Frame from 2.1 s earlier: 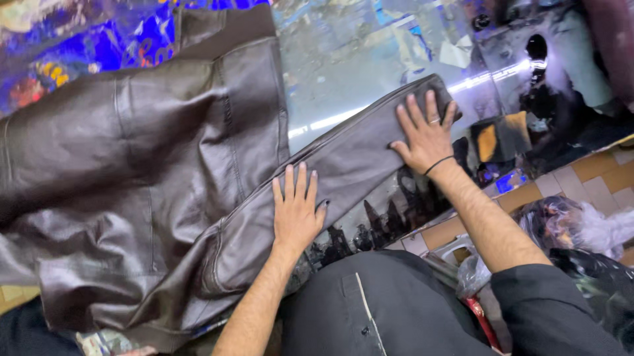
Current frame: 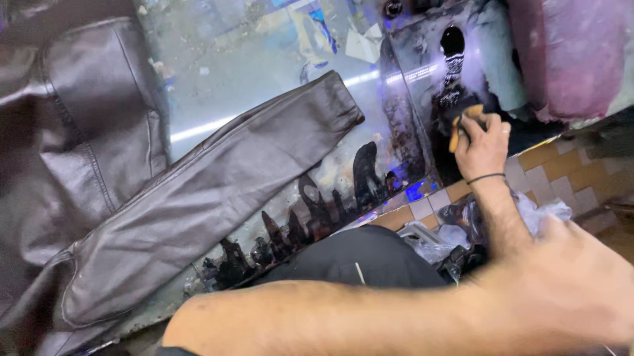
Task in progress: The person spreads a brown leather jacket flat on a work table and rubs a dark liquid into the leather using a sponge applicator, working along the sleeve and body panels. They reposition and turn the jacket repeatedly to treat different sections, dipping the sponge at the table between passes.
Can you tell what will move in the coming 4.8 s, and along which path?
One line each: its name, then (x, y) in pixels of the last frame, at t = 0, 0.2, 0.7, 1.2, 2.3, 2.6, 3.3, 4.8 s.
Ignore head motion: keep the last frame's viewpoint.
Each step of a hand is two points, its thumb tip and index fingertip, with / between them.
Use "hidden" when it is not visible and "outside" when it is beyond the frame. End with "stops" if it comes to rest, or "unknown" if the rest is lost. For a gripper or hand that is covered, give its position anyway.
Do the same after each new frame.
brown leather jacket: (69, 198) (69, 198) (67, 192) (68, 199) (22, 209) (1, 189) (32, 173) (20, 185)
orange sponge stained black: (464, 123) (492, 112) (453, 110) (491, 85) (455, 127) (454, 134) (393, 138) (310, 145)
left hand: (603, 289)/(613, 274) (356, 131)/(363, 102) (342, 140)/(336, 96) (345, 137)/(339, 91) (327, 145)/(322, 103) (290, 169)/(280, 128) (292, 167)/(282, 123) (296, 173)/(282, 121)
right hand: (467, 130)/(468, 118) (473, 127)/(478, 112) (454, 115)/(454, 99) (472, 104)/(472, 87) (456, 119)/(449, 105) (436, 126)/(442, 111) (373, 135)/(384, 124) (326, 146)/(315, 136)

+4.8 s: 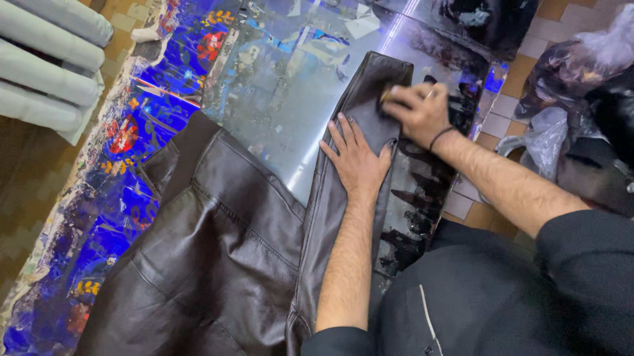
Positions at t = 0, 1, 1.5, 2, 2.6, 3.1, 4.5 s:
brown leather jacket: (238, 277) (239, 278) (240, 282) (246, 284) (246, 283) (250, 285) (269, 276)
orange sponge stained black: (392, 100) (369, 131) (372, 129) (375, 127) hidden hidden (366, 87)
left hand: (388, 146)/(349, 118) (386, 171)/(345, 145) (389, 168)/(346, 143) (389, 169)/(350, 145) (387, 187)/(343, 164) (384, 186)/(348, 165) (378, 152)/(368, 125)
right hand: (399, 98)/(386, 96) (394, 115)/(377, 113) unknown

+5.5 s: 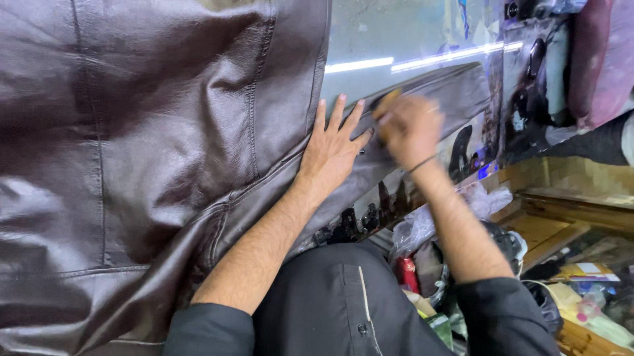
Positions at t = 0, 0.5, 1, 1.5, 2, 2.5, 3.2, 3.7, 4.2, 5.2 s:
brown leather jacket: (193, 148) (191, 148) (192, 151) (189, 139) (167, 124) (173, 119) (169, 122) (149, 123) (163, 124) (207, 141)
orange sponge stained black: (387, 106) (398, 100) (396, 105) (394, 135) (365, 113) (424, 124) (372, 165) (478, 95) (507, 134) (544, 93)
left hand: (354, 148)/(370, 131) (353, 146)/(370, 127) (324, 163)/(330, 126) (342, 187)/(341, 140) (332, 192)/(323, 142) (321, 191)/(314, 138) (318, 189)/(309, 141) (304, 196)/(294, 156) (296, 204)/(273, 172) (308, 187)/(287, 154)
right hand: (397, 117)/(394, 106) (400, 113)/(398, 101) (384, 125)/(376, 117) (401, 145)/(389, 138) (394, 120)/(384, 114) (393, 145)/(393, 137) (379, 170)/(376, 162) (471, 119)/(467, 111) (503, 139)/(512, 130) (529, 100)/(536, 89)

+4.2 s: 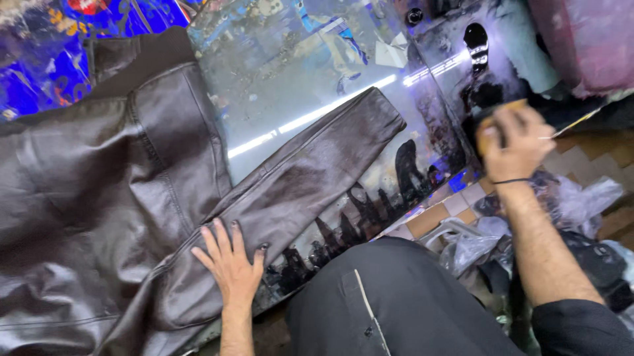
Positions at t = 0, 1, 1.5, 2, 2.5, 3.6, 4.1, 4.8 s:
brown leather jacket: (129, 213) (169, 215) (143, 229) (137, 238) (138, 228) (136, 218) (135, 212) (130, 216)
orange sponge stained black: (495, 127) (522, 68) (503, 113) (357, 112) (387, 140) (313, 179) (308, 159) (293, 176)
left hand: (263, 249)/(234, 226) (271, 233)/(244, 208) (275, 233)/(249, 209) (274, 228)/(253, 200) (278, 238)/(255, 206) (280, 247)/(252, 207) (280, 246)/(251, 206) (273, 240)/(249, 203)
right hand: (494, 134)/(500, 121) (507, 81)/(511, 67) (497, 112)/(497, 98) (368, 109)/(360, 86) (413, 145)/(389, 129) (305, 195)/(297, 190) (306, 173)/(298, 170) (296, 194)/(288, 188)

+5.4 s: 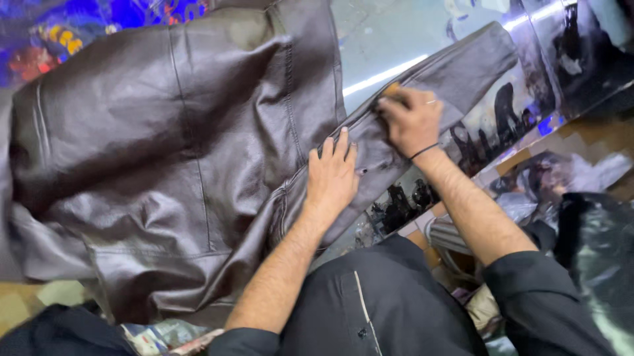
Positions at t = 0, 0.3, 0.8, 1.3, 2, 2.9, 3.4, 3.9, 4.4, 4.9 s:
brown leather jacket: (228, 153) (241, 159) (241, 162) (242, 165) (237, 168) (231, 154) (235, 154) (234, 170) (237, 173) (239, 163)
orange sponge stained black: (389, 97) (372, 124) (373, 121) (376, 155) (345, 157) (358, 165) (365, 157) (354, 150) (368, 133) (387, 116)
left hand: (358, 176)/(352, 141) (344, 195)/(351, 163) (345, 194)/(353, 165) (339, 201)/(337, 167) (339, 216)/(319, 168) (333, 219)/(317, 170) (325, 225)/(314, 182) (323, 231)/(299, 186) (326, 230)/(303, 185) (329, 231)/(305, 185)
right hand: (405, 102)/(398, 95) (382, 135)/(374, 125) (377, 134)/(368, 126) (387, 158)/(375, 152) (362, 166)/(350, 162) (374, 164)/(367, 163) (385, 172)/(374, 162) (351, 173)/(346, 170) (363, 160)/(354, 152) (392, 125)/(380, 129)

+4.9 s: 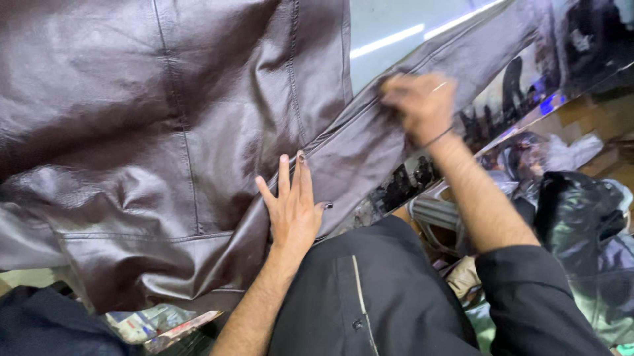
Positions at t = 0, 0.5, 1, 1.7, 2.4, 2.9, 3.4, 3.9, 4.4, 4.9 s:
brown leather jacket: (228, 133) (229, 132) (225, 135) (245, 121) (252, 120) (254, 119) (244, 136) (222, 130) (227, 135) (211, 134)
orange sponge stained black: (392, 87) (389, 102) (477, 18) outside (582, 23) (604, 18) (507, 63) (408, 110) (411, 115) (349, 167)
left hand: (325, 209)/(302, 160) (323, 208)/(300, 158) (317, 208)/(295, 158) (281, 218)/(257, 210) (287, 218)/(262, 206) (290, 219)/(259, 208) (258, 218)/(244, 210) (276, 197)/(254, 203) (282, 213)/(279, 189) (271, 216)/(273, 191)
right hand: (398, 98)/(384, 102) (401, 121)/(391, 113) (467, 41)/(460, 35) outside (572, 28)/(579, 18) (595, 16)/(593, 8) (517, 68)/(503, 66) (422, 111)/(403, 104) (431, 121)/(413, 105) (344, 179)/(340, 171)

